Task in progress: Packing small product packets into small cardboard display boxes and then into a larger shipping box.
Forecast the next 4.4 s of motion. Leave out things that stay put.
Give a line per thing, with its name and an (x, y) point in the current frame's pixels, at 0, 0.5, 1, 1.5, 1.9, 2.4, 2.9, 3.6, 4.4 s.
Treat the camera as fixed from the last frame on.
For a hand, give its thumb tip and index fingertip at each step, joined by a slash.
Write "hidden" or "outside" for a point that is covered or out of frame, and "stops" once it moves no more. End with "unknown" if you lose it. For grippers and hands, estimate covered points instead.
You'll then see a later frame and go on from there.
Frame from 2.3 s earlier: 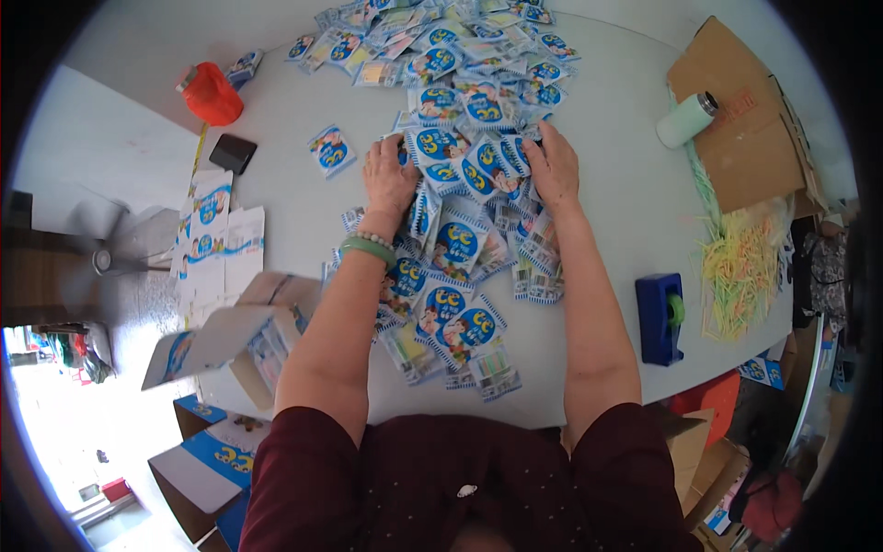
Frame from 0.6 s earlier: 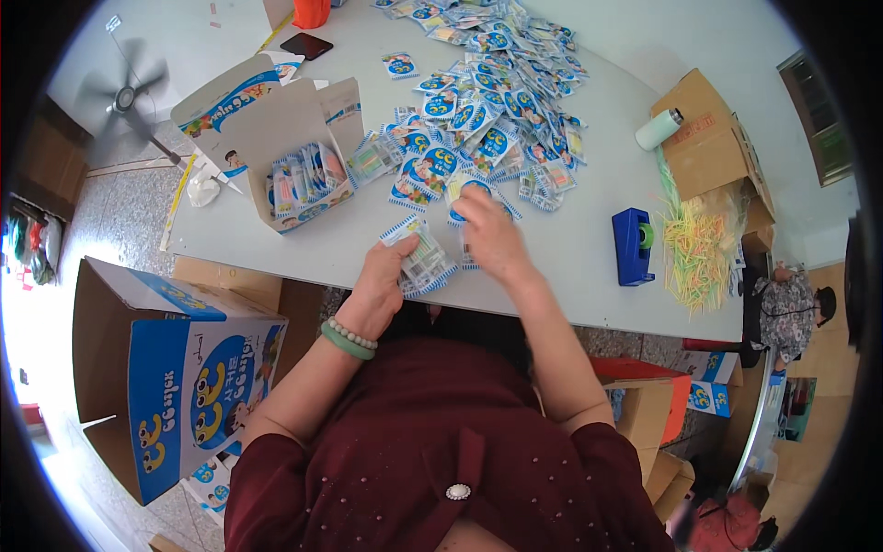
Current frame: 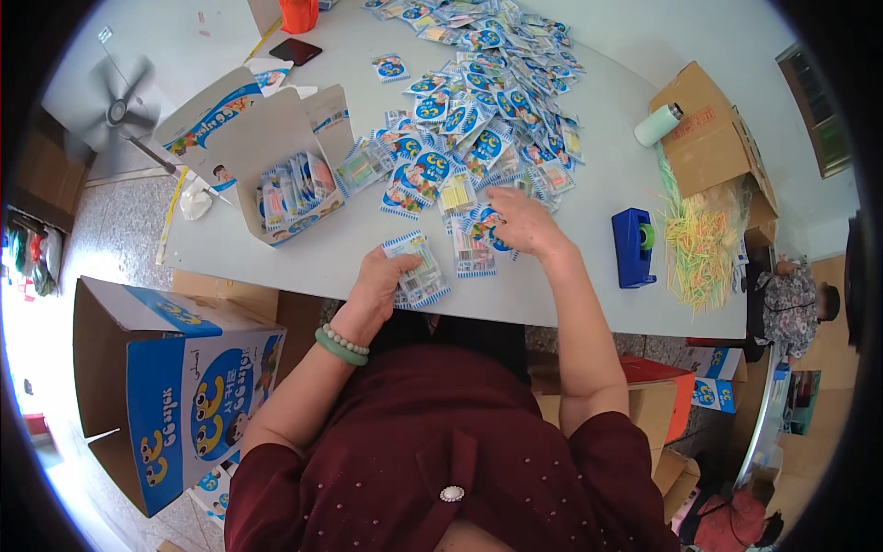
stack of blue and white candy packets: (417, 270) (438, 261) (398, 264) (362, 262) (365, 247) (371, 262) (370, 263) (378, 254) (383, 261)
left hand: (415, 258)/(414, 243) (419, 238)/(423, 227) (392, 244)/(400, 237) (366, 248)/(363, 238) (363, 230)/(366, 223) (368, 243)/(368, 235) (368, 244)/(369, 236) (383, 238)/(380, 229) (386, 238)/(380, 232)
right hand: (499, 222)/(496, 207) (449, 257)/(447, 237) (470, 241)/(482, 234) (441, 177)/(429, 168) (383, 252)/(380, 227) (393, 184)/(383, 174) (453, 157)/(456, 148) (388, 255)/(404, 248) (474, 246)/(479, 236)

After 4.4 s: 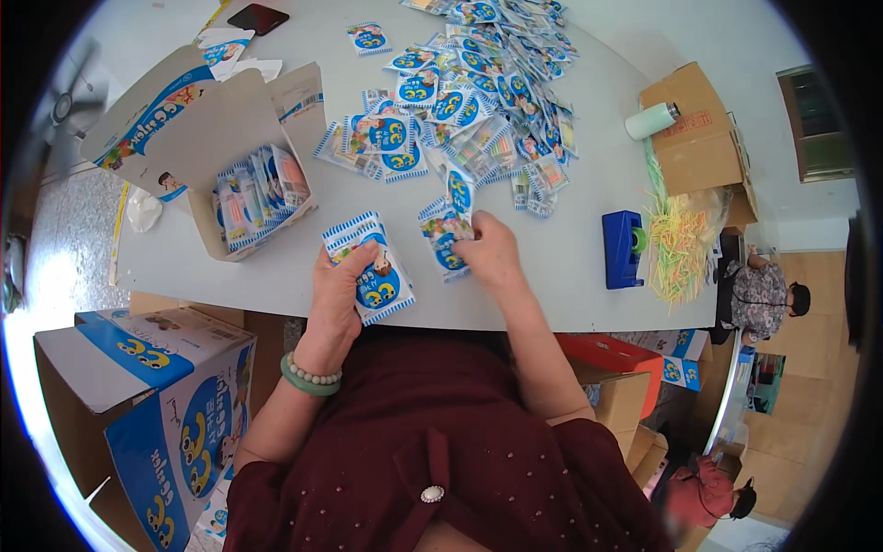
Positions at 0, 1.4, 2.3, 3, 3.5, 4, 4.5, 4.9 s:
stack of blue and white candy packets: (370, 269) (387, 265) (382, 269) (386, 266) stops
small bunch of blue and white candy packets: hidden (474, 212) (489, 238) (510, 249) (514, 245) (511, 244) (518, 245) (421, 255)
left hand: (374, 244)/(364, 234) (389, 249)/(388, 236) (382, 251)/(383, 241) (384, 251)/(385, 238) (388, 251)/(389, 240) (393, 253)/(392, 239) (410, 244)/(400, 231) (392, 238)/(381, 222)
right hand: (465, 244)/(470, 234) (524, 178)/(532, 155) (495, 243)/(501, 229) (556, 217)/(543, 195) (539, 256)/(528, 236) (530, 223)/(514, 220) (521, 257)/(520, 224) (407, 277)/(399, 222)

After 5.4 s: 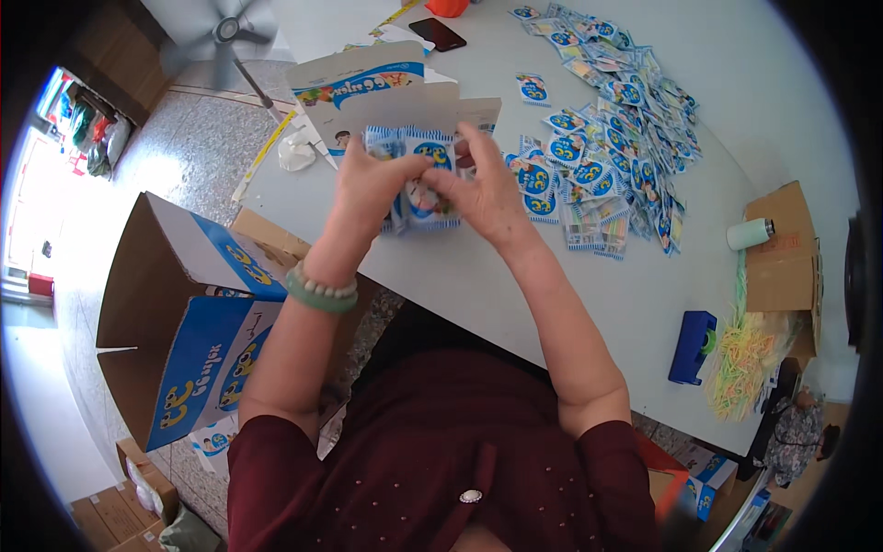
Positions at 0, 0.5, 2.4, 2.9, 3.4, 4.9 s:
small white and blue display box: (407, 172) (418, 169) (526, 252) (526, 254) (514, 252) (518, 261)
stack of blue and white candy packets: (414, 177) (416, 169) (526, 256) (526, 256) (510, 254) hidden
left hand: (430, 166)/(412, 144) (421, 167)/(369, 147) (530, 245)/(512, 203) (542, 279)/(556, 245) (473, 217)/(479, 196) (483, 290)/(519, 258)
right hand: (431, 180)/(453, 142) (425, 202)/(436, 162) (593, 260)/(597, 241) (566, 257)/(562, 224) (545, 256)/(551, 231) (535, 304)/(534, 254)

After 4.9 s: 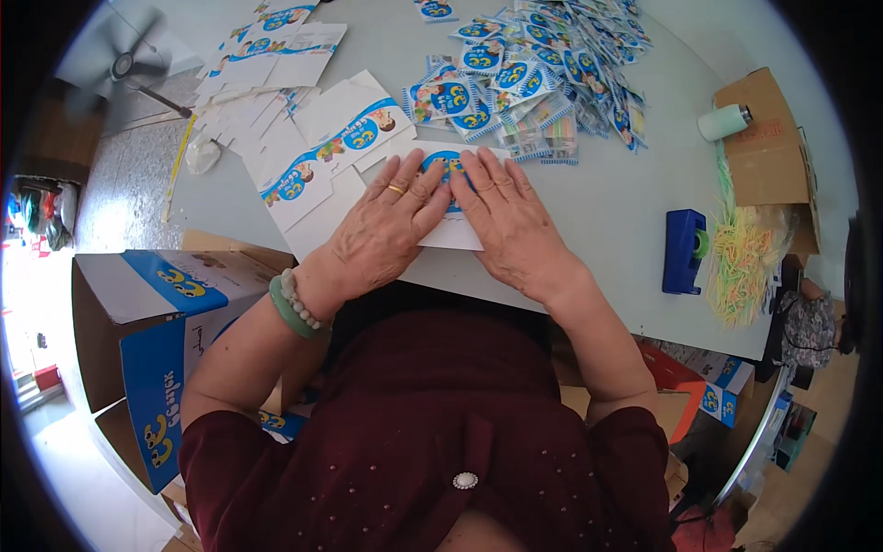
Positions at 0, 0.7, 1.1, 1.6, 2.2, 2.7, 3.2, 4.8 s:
small white and blue display box: (448, 190) (451, 185) (449, 184) (450, 184) (443, 186) (443, 182) (440, 171) (451, 159)
left hand: (417, 232)/(446, 187) (435, 236)/(449, 182) (426, 233)/(447, 192) (410, 231)/(436, 197) (401, 234)/(418, 210) (395, 235)/(410, 222) (398, 232)/(409, 200) (439, 199)/(446, 169)
right hand: (482, 234)/(461, 178) (473, 239)/(460, 189) (474, 231)/(461, 199) (480, 232)/(464, 208) (473, 234)/(463, 207) (459, 233)/(446, 210) (443, 224)/(431, 202) (676, 300)/(678, 298)

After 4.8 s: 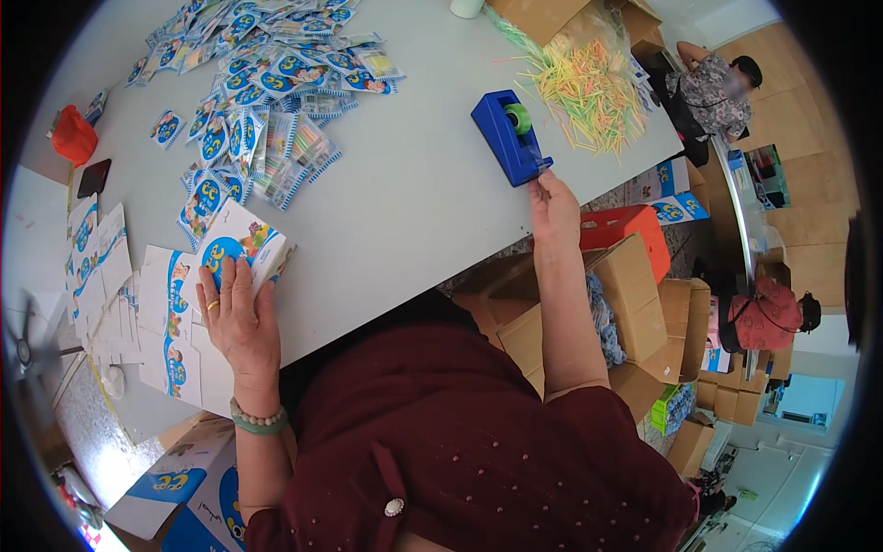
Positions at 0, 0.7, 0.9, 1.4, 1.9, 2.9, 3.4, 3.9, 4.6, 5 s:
small white and blue display box: (241, 251) (234, 255) (236, 257) (240, 247) (258, 240) (188, 549) (205, 526) (223, 498) (202, 508) (210, 506)
left hand: (260, 286)/(242, 263) (272, 282)/(253, 266) (270, 286)/(252, 269) (272, 290)/(261, 262) (288, 241)/(243, 197) (191, 551)/(144, 522) (208, 540)/(167, 495) (221, 499)/(193, 469) (202, 512)/(176, 496) (201, 519)/(194, 484)
right hand: (545, 174)/(546, 171) (303, 262)/(302, 263) (277, 266)/(282, 271) (292, 256)/(298, 254) (319, 219)/(300, 202) (342, 198)/(335, 201) stops

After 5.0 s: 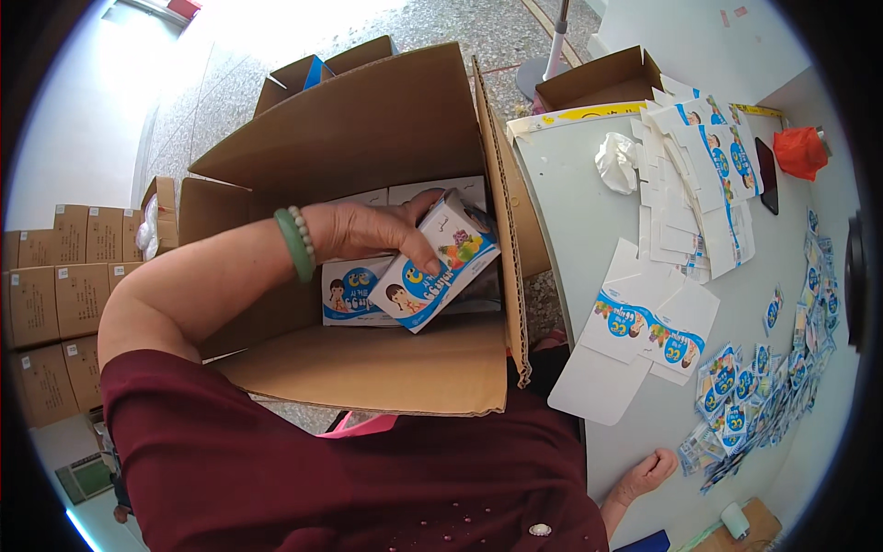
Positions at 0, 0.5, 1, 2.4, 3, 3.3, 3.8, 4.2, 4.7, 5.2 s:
small white and blue display box: (435, 265) (437, 263) (440, 270) (448, 279) (439, 289) (451, 281) (450, 277) hidden hidden hidden
flat unfolded display box blank: (637, 331) (637, 331) (637, 331) (637, 331) (637, 331) (637, 331) (637, 331) (637, 331) (637, 331) (631, 301)
left hand: (435, 277)/(450, 215) (404, 304)/(442, 211) (396, 318)/(449, 216) (447, 316)/(477, 219) (450, 321)/(494, 239) (455, 323)/(481, 239) (481, 305)/(487, 245) (448, 293)/(459, 266) (461, 263)/(472, 237) (419, 223)/(414, 200)
right hand: (657, 457)/(658, 452) (656, 457)/(657, 452) (659, 456)/(659, 451) (659, 453)/(660, 449) (659, 454)/(659, 450) (658, 456)/(659, 451) (657, 454)/(657, 449) (652, 454)/(654, 450) (672, 405)/(681, 398) (672, 326)/(706, 322)

